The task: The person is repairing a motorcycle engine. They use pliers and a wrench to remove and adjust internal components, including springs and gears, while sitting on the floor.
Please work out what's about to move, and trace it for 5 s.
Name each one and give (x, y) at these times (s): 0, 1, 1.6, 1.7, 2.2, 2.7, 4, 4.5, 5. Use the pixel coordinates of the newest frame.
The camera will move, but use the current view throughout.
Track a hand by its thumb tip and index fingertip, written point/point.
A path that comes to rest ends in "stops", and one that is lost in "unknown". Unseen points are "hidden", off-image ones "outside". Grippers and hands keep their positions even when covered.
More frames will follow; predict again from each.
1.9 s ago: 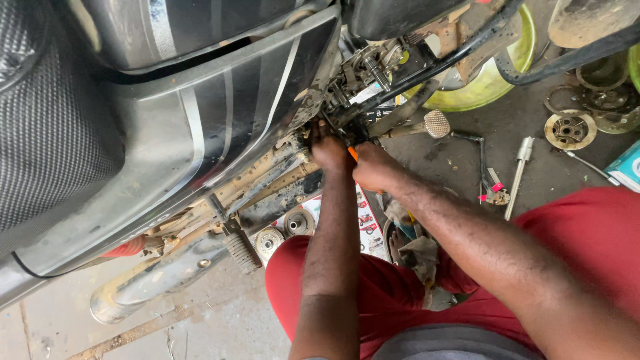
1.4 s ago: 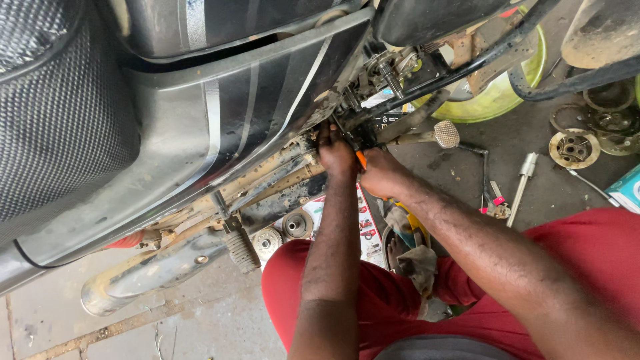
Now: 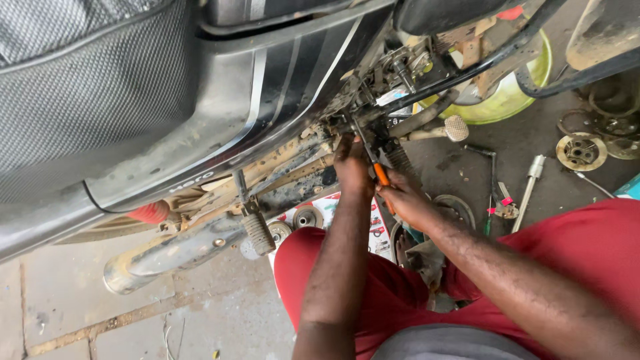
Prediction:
orange-handled pliers: (376, 165) (348, 174) (347, 163) (347, 161) (349, 162) (354, 164) (356, 164) (400, 204) (484, 216)
long silver socket wrench: (528, 192) (528, 192) (508, 193) (510, 191) (486, 200) (383, 256) (387, 227) (462, 198) (478, 188)
left hand: (360, 138)/(361, 130) (341, 182)/(351, 183) (346, 175)/(354, 173) (347, 174)/(355, 172) (352, 166)/(359, 166) (349, 160)/(360, 164) (354, 160)/(366, 166) (414, 208)/(401, 193) (438, 269)/(424, 258)
right hand: (378, 188)/(372, 180) (491, 227)/(494, 233) (503, 214)/(503, 225) (505, 209)/(505, 221) (498, 205)/(498, 223) (402, 244)/(407, 237) (393, 225)/(399, 220) (442, 201)/(434, 202) (474, 213)/(479, 211)

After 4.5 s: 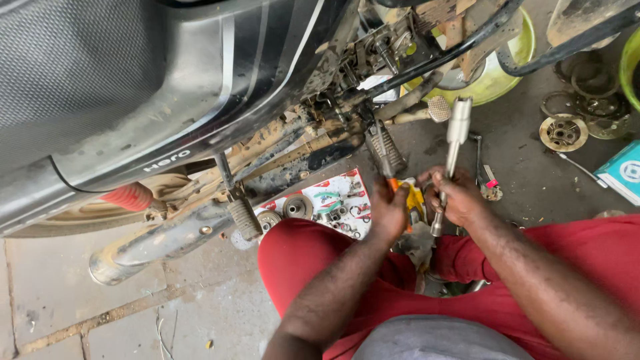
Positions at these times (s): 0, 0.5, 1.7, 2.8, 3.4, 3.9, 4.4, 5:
orange-handled pliers: (391, 178) (477, 191) hidden hidden (508, 186) stops
long silver socket wrench: (450, 163) (470, 162) (516, 178) stops
kick-start lever: (479, 146) (479, 146) (443, 169) (428, 123) (378, 172) (369, 180) (367, 163) (347, 181)
left hand: (405, 181)/(392, 167) (432, 242)/(418, 232) (344, 73)/(359, 80) (354, 155)/(363, 170) (344, 143)/(343, 150) (340, 138)/(340, 137) stops
right hand: (433, 173)/(425, 174) (467, 187)/(471, 184) (438, 186)/(449, 185) (391, 124)/(390, 148) (354, 151)/(355, 164) (347, 164)/(350, 155) (339, 145)/(338, 137) (313, 198)/(327, 163)

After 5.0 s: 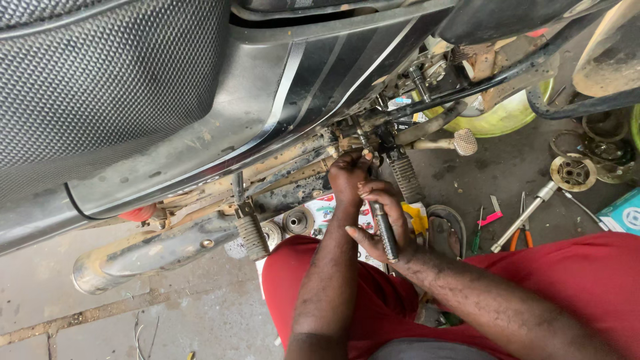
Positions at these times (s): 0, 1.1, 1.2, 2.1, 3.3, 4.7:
kick-start lever: (377, 208) (338, 204) (338, 204) (342, 204) (328, 220) (496, 206)
left hand: (367, 156)/(363, 154) (331, 190)/(354, 172) (334, 186)/(351, 169) (373, 188)/(390, 189) (401, 206)/(402, 208) (356, 174)/(360, 176)
right hand: (348, 227)/(368, 193) (322, 221)/(313, 209) (323, 219)/(311, 207) (315, 220)/(304, 204) (316, 211)/(311, 201) (477, 183)/(463, 199)

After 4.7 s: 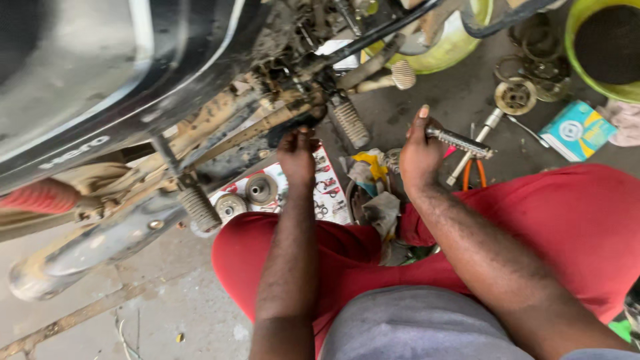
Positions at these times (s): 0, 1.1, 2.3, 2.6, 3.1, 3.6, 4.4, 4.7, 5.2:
orange-handled pliers: (473, 160) (482, 162) (314, 105) (315, 105) (315, 104) (313, 104) (310, 98) stops
kick-start lever: (435, 135) (545, 173) stops
left hand: (303, 131)/(308, 133) (298, 100)/(308, 105) (312, 105)/(299, 104) (312, 103)/(299, 101) (312, 101)/(298, 100) (313, 101)/(297, 102) stops
right hand: (419, 116)/(410, 137) (463, 185)/(482, 176) (323, 130)/(319, 130) (323, 129)/(319, 129) (323, 127)/(318, 126) (325, 125)/(318, 128) (322, 132)/(335, 118) (320, 133)/(336, 112) (323, 134)/(338, 113)

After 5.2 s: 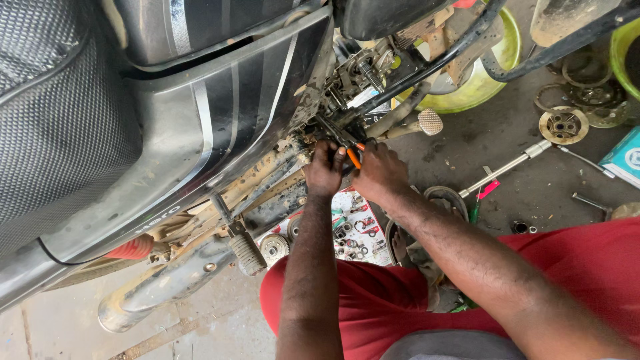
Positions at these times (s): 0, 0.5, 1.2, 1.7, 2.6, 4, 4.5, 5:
orange-handled pliers: (348, 145) (348, 145) (348, 144) (346, 143) (344, 146) (492, 191) (501, 175) (501, 175)
left hand: (345, 149)/(334, 149) (346, 149)/(333, 147) (345, 148)/(333, 148) (343, 147)/(333, 147) (340, 148)/(330, 147) (324, 127)/(319, 133) (336, 144)/(322, 145) (360, 175)/(357, 167)
right hand: (358, 175)/(371, 156) (359, 175)/(372, 153) (359, 173)/(372, 153) (355, 172)/(370, 152) (354, 170)/(355, 165) (489, 205)/(506, 194) (390, 159)/(389, 152) (358, 146)/(354, 143)

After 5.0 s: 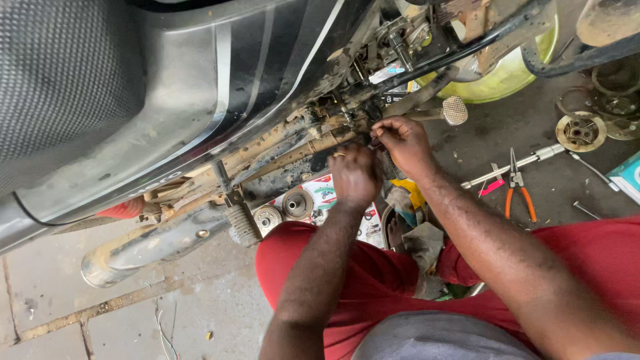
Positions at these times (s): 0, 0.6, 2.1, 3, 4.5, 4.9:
dark coil spring: hidden hidden hidden hidden (354, 145) (474, 235)
left hand: (375, 162)/(372, 154) (349, 211)/(349, 213) (333, 107)/(328, 99) (335, 113)/(326, 106) (338, 158)/(341, 156) (345, 130)/(363, 128)
right hand: (378, 131)/(374, 127) (383, 147)/(381, 143) (343, 98)/(336, 84) (347, 102)/(339, 88) (352, 142)/(347, 135) (484, 235)/(468, 221)

